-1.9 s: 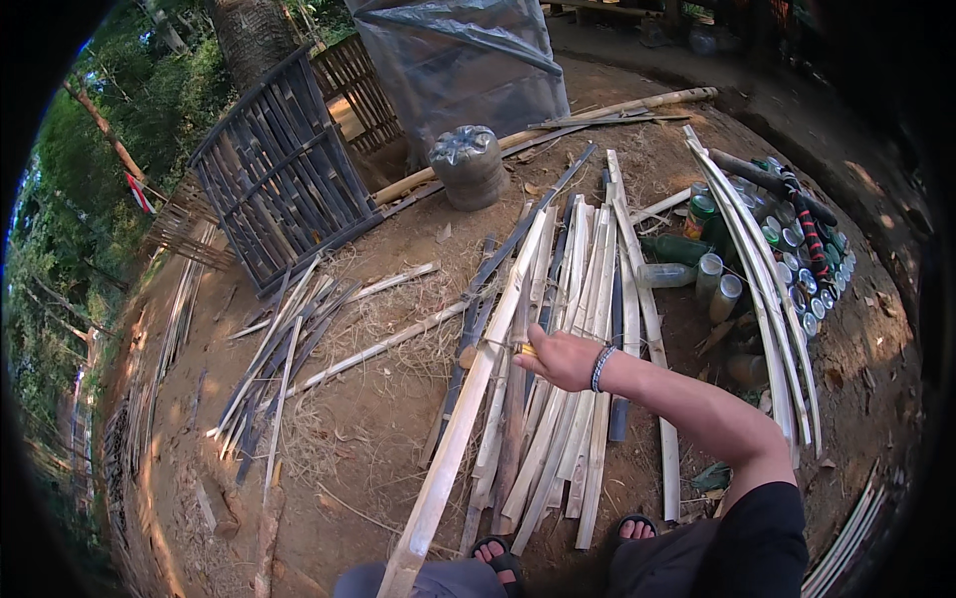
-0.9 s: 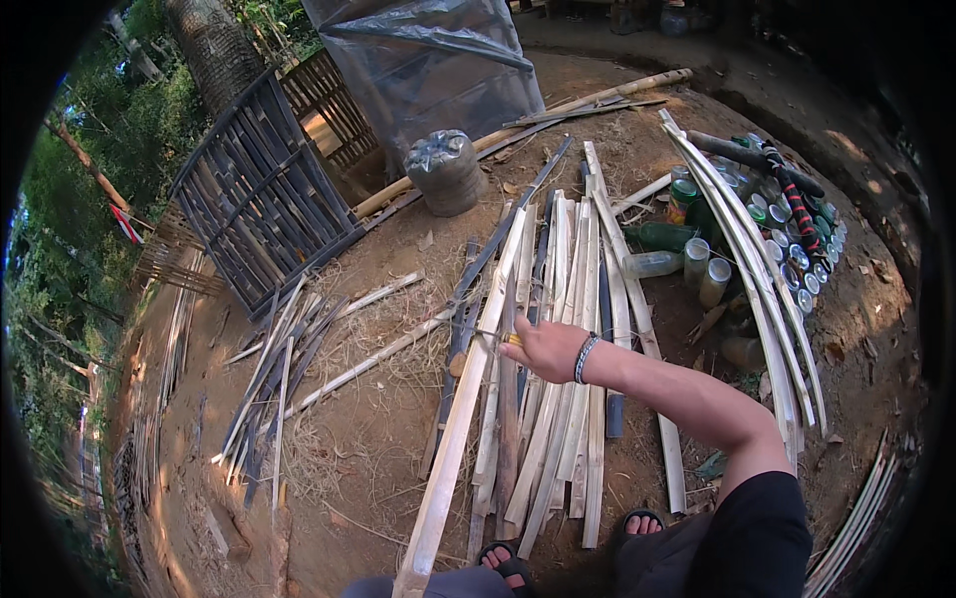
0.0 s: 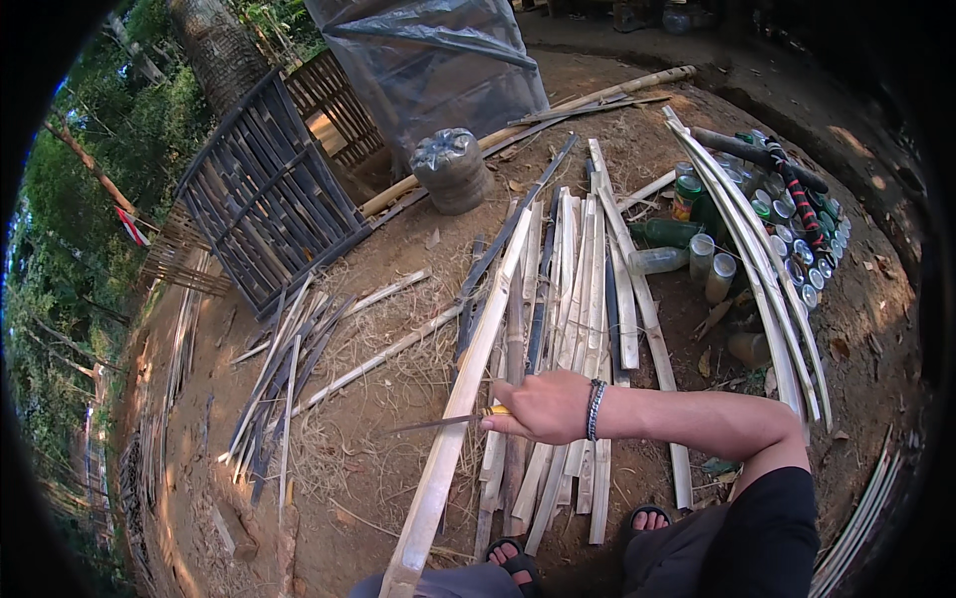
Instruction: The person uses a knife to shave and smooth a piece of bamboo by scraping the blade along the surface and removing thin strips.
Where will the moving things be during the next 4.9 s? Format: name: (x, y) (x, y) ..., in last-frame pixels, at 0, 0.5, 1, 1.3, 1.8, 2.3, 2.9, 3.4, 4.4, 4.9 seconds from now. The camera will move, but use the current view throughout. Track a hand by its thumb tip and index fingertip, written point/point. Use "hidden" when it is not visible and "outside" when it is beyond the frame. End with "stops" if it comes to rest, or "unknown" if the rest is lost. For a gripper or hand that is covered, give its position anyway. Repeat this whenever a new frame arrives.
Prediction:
knife with yellow handle: (456, 420) (454, 424) (514, 326) (443, 440) (449, 426) (447, 421) (482, 456) (491, 441) (457, 475) (484, 403)
long bamboo strip, pale inside and dark outside: (462, 398) (450, 394) (453, 396) (436, 403) (432, 410) (423, 417) (478, 412) (474, 420) (482, 410) (476, 417)
right hand: (492, 405)/(530, 394) (485, 415)/(516, 402) (516, 354)/(541, 353) (480, 426)/(510, 414) (480, 421)/(506, 411) (464, 441)/(466, 408) (498, 487)/(499, 408) (503, 456)/(518, 456) (492, 477)/(514, 462) (516, 422)/(540, 410)

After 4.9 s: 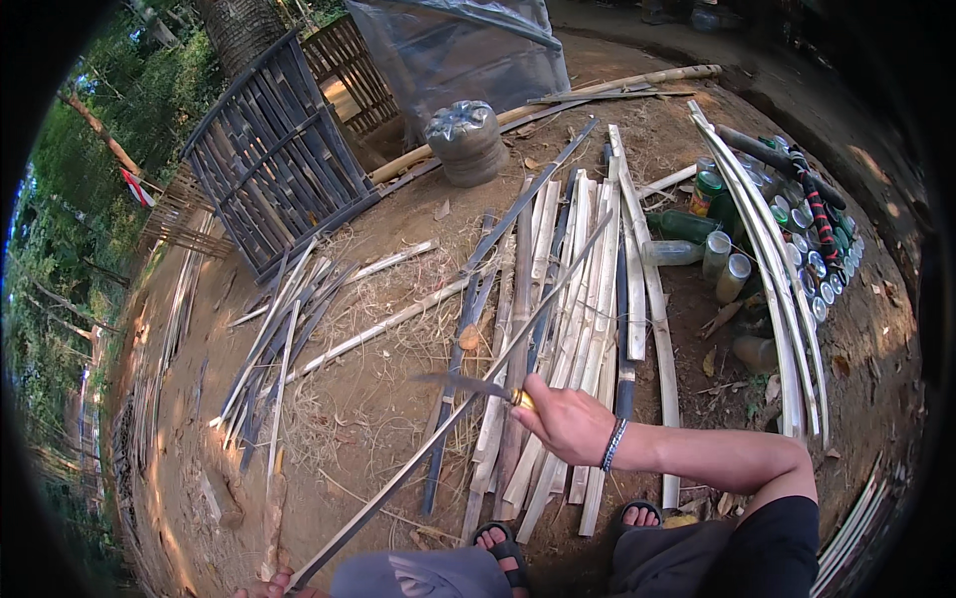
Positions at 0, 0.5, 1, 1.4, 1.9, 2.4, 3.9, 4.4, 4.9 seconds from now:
knife with yellow handle: (481, 386) (472, 391) (449, 456) (460, 430) (529, 348) (531, 327) (565, 291) (540, 310) (506, 356)
long bamboo strip, pale inside and dark outside: (471, 399) (459, 419) (462, 418) (460, 414) (463, 407) (469, 408) (473, 403) (462, 404) (457, 408)
left hand: (258, 591)/(230, 581) outside/(258, 592) outside/(245, 597) outside (251, 591)/(249, 585) (266, 597)/(246, 597) (267, 596)/(243, 594) outside outside
right hand: (513, 408)/(538, 397) (516, 439)/(537, 420) (508, 466)/(528, 451) (520, 439)/(538, 426) (540, 386)/(558, 379) (548, 378)/(565, 374) (572, 331)/(591, 331) (557, 350)/(577, 352) (535, 381)/(556, 376)

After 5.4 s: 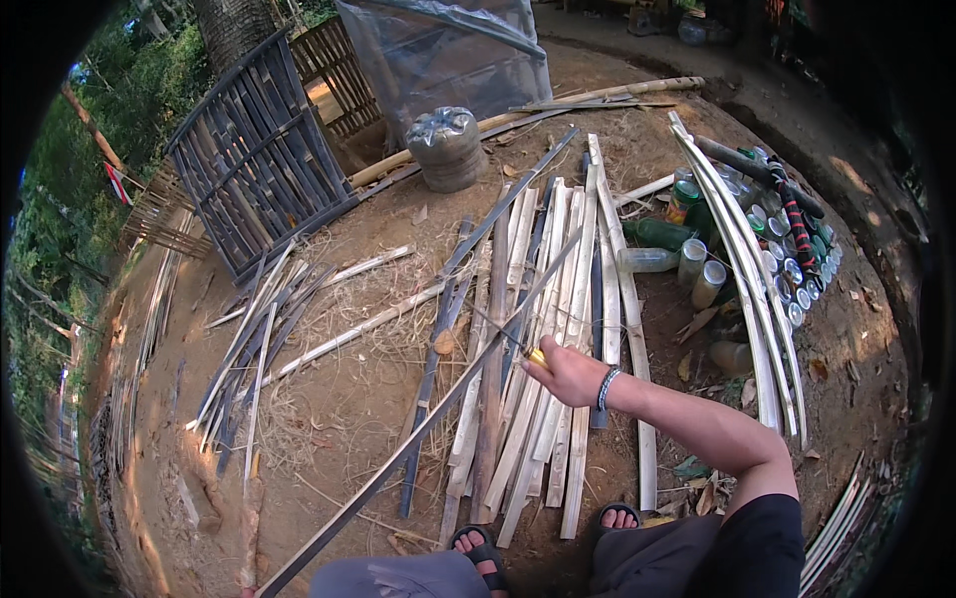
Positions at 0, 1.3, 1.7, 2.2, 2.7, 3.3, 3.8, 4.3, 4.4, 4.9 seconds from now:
knife with yellow handle: (512, 338) (467, 409) (474, 386) (524, 341) (511, 368) (570, 302) (539, 307) (491, 360) (482, 371) (524, 323)
long bamboo strip, pale inside and dark outside: (438, 411) (433, 411) (423, 412) (427, 408) (418, 410) (435, 404) (440, 401) stops
right hand: (530, 365)/(554, 360) (508, 425)/(525, 417) (516, 405)/(537, 398) (539, 374)/(551, 368) (538, 382)/(549, 382) (569, 332)/(578, 333) (551, 329)/(559, 333) (521, 383)/(530, 374) (522, 383)/(532, 374) (553, 342)/(564, 341)

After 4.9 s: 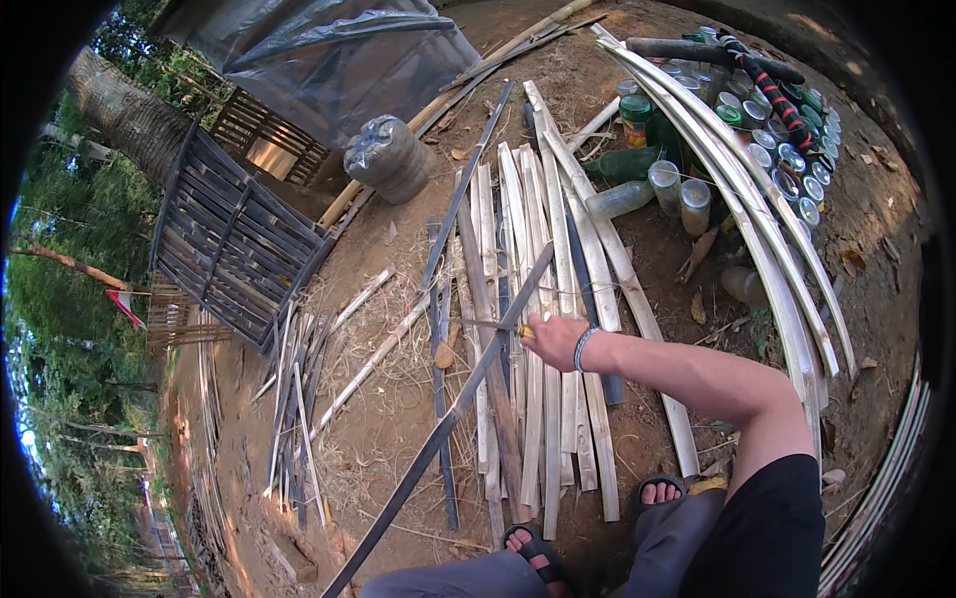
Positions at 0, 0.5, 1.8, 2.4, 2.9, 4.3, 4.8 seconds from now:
knife with yellow handle: (496, 324) (556, 261) (533, 331) (497, 409) (525, 323) (531, 354) (539, 335)
long bamboo strip, pale inside and dark outside: (450, 419) (459, 409) (461, 428) (448, 481) (464, 473) (468, 465) (469, 449)
right hand: (530, 335)/(546, 327) (559, 298)/(571, 294) (542, 361)/(565, 356) (513, 428)/(538, 411) (545, 366)/(564, 370) (554, 374)/(569, 365) (562, 351)/(576, 342)

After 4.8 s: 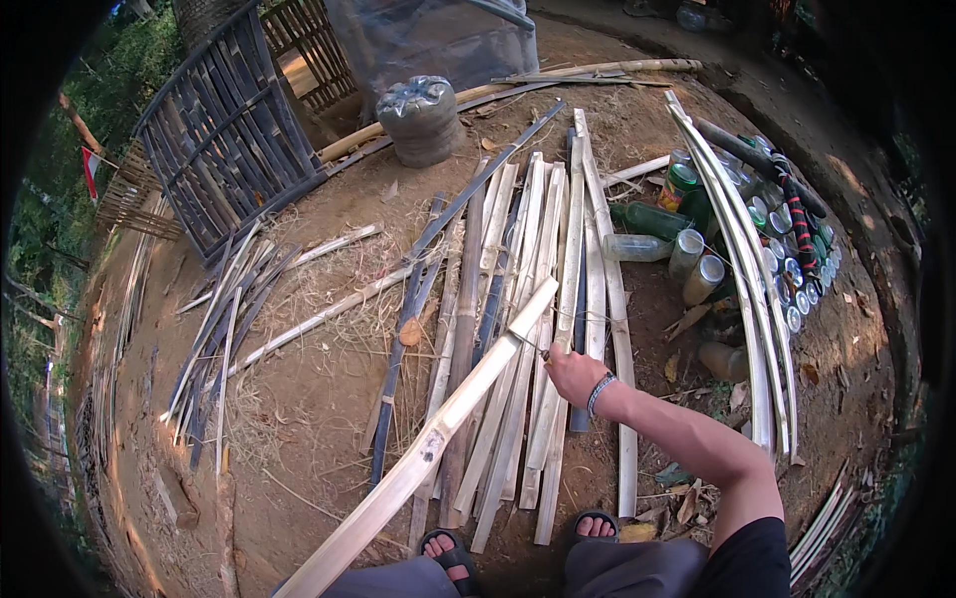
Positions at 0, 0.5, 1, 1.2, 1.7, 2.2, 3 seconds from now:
knife with yellow handle: (529, 344) (520, 348) (507, 354) (537, 318) (508, 372) (497, 390) (541, 341)
long bamboo strip, pale inside and dark outside: (433, 440) (432, 429) (428, 429) (435, 420) (434, 442) (425, 451) (427, 447)
right hand: (548, 366)/(562, 362) (537, 376)/(550, 371) (529, 382)/(542, 375) (555, 344)/(565, 343) (535, 395)/(545, 393) (528, 408)/(537, 404) (563, 364)/(568, 362)

